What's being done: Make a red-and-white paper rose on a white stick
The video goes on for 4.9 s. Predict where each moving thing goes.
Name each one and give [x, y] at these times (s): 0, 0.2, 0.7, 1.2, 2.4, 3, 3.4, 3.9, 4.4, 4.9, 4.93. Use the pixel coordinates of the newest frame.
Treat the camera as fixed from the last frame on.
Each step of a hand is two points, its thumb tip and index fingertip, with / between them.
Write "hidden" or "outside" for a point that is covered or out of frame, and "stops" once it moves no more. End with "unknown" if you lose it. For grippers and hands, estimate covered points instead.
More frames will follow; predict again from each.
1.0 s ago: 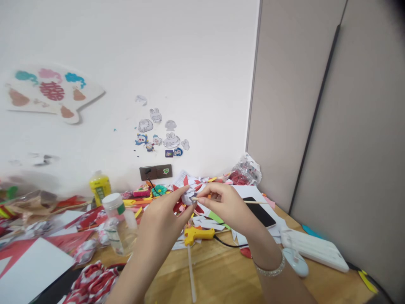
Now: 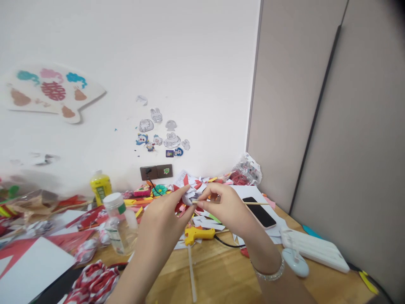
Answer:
left hand: [190, 202]/[189, 187] [190, 202]/[189, 187] [192, 203]/[190, 188] [193, 203]/[190, 188] [191, 205]/[190, 192] stops
right hand: [198, 204]/[199, 207] [199, 199]/[198, 204] [200, 197]/[201, 203] [200, 198]/[199, 206] [203, 200]/[195, 205] [202, 201]/[206, 208] [200, 204]/[203, 209] [202, 203]/[204, 210] [202, 201]/[204, 213] stops

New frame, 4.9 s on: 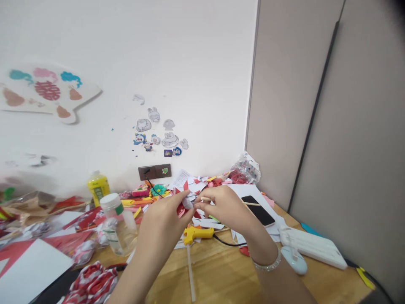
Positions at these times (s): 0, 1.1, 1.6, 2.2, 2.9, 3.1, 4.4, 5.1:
thin wooden stick: [230, 201] [229, 206] [228, 203] [226, 201] [225, 202] [227, 202] [226, 201] [221, 202]
left hand: [190, 206]/[190, 192] [189, 204]/[185, 191] [191, 204]/[189, 193] [189, 206]/[188, 192] [189, 207]/[188, 194] [188, 207]/[189, 195] [189, 206]/[188, 194] [183, 201]/[182, 189]
right hand: [198, 204]/[202, 213] [197, 199]/[196, 209] [196, 203]/[197, 207] [198, 199]/[198, 209] [196, 203]/[201, 209] [197, 201]/[202, 212] [195, 202]/[195, 208] [191, 204]/[185, 201]

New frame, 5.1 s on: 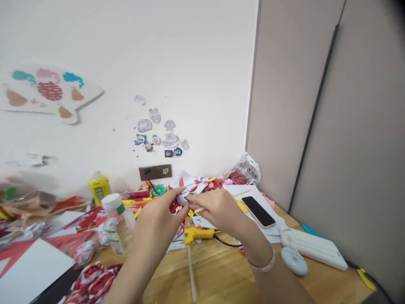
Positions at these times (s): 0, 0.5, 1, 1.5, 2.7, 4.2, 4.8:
red-and-white paper rose: [184, 198] [186, 190] [186, 187] [187, 186] [200, 187] [192, 193] [191, 195]
thin wooden stick: [221, 202] [225, 199] [220, 199] [220, 198] [232, 191] [222, 202] [222, 203]
left hand: [184, 202]/[183, 189] [190, 196]/[183, 179] [189, 196]/[181, 176] [187, 193]/[184, 177] [193, 200]/[198, 183] [186, 199]/[189, 199] [185, 200]/[188, 202]
right hand: [192, 204]/[186, 201] [200, 194]/[187, 186] [200, 194]/[189, 180] [200, 191]/[193, 182] [208, 177]/[206, 180] [199, 196]/[194, 190] [198, 195]/[195, 197]

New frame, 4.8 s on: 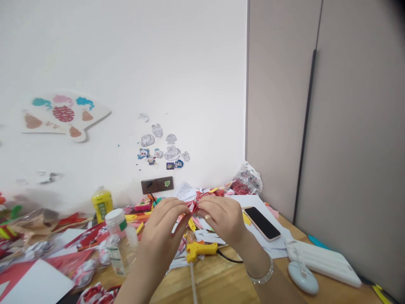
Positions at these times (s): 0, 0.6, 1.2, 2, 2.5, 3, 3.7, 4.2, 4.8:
red-and-white paper rose: [193, 209] [190, 214] [196, 220] [195, 233] [195, 236] [195, 238] [192, 242] [191, 238] [189, 234]
thin wooden stick: [223, 215] [220, 213] [231, 215] [224, 214] [224, 216] [222, 218] stops
left hand: [187, 213]/[190, 215] [190, 213]/[187, 214] [194, 218]/[197, 217] [192, 220]/[185, 230] [192, 226]/[191, 228] [189, 228]/[191, 231] [192, 223]/[187, 230] [189, 222]/[186, 227] [190, 216]/[185, 221]
right hand: [200, 209]/[197, 210] [192, 209]/[196, 215] [199, 216]/[202, 218] [198, 222]/[201, 223] [198, 225]/[198, 224] [200, 225]/[198, 227] [195, 228]/[191, 232] [199, 222]/[185, 224] [203, 220]/[186, 233]

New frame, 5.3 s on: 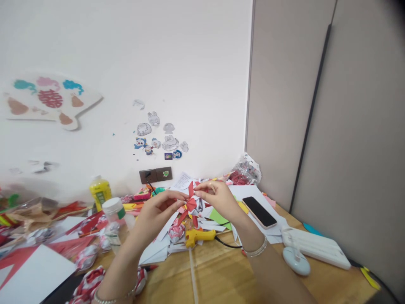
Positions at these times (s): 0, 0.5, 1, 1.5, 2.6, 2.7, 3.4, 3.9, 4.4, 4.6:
red-and-white paper rose: [190, 206] [190, 202] [190, 195] [190, 195] [188, 202] [187, 200] [188, 212] [192, 226] [188, 224] [187, 223]
thin wooden stick: [221, 193] [220, 197] [219, 201] [221, 205] [218, 205] stops
left hand: [185, 202]/[186, 202] [193, 197]/[192, 194] [188, 197]/[189, 191] [186, 196]/[187, 196] [184, 202]/[188, 206] [183, 203]/[187, 206] [185, 210]/[186, 214] [189, 215]/[188, 222] [185, 210]/[182, 216] [186, 211]/[184, 215]
right hand: [195, 193]/[193, 191] [191, 197]/[190, 192] [194, 192]/[190, 188] [194, 193]/[188, 191] [190, 198]/[189, 198] [191, 198]/[188, 196] [187, 208]/[190, 206] [189, 216]/[193, 211] [188, 211]/[188, 208] [189, 215]/[186, 209]

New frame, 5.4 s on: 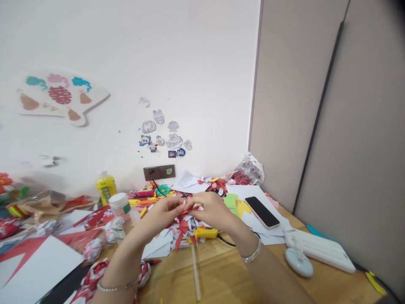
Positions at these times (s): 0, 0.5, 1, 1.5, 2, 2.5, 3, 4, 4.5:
red-and-white paper rose: [186, 221] [183, 220] [190, 206] [193, 203] [193, 202] [195, 200] [194, 204] [194, 218] [191, 221]
thin wooden stick: hidden hidden hidden [220, 195] [222, 198] [226, 199] [226, 202] hidden hidden
left hand: [189, 205]/[185, 213] [186, 201]/[180, 211] [184, 192]/[181, 201] [192, 198]/[191, 198] [194, 196]/[190, 197] [193, 199]/[190, 200] [192, 200]/[190, 200] [191, 210]/[190, 214] [194, 205]/[190, 213]
right hand: [190, 211]/[184, 211] [197, 210]/[184, 220] [204, 192]/[191, 190] [197, 193]/[195, 193] [195, 194]/[193, 195] [196, 197]/[194, 196] [196, 200]/[195, 202] [197, 211]/[194, 208] [194, 211]/[189, 207]

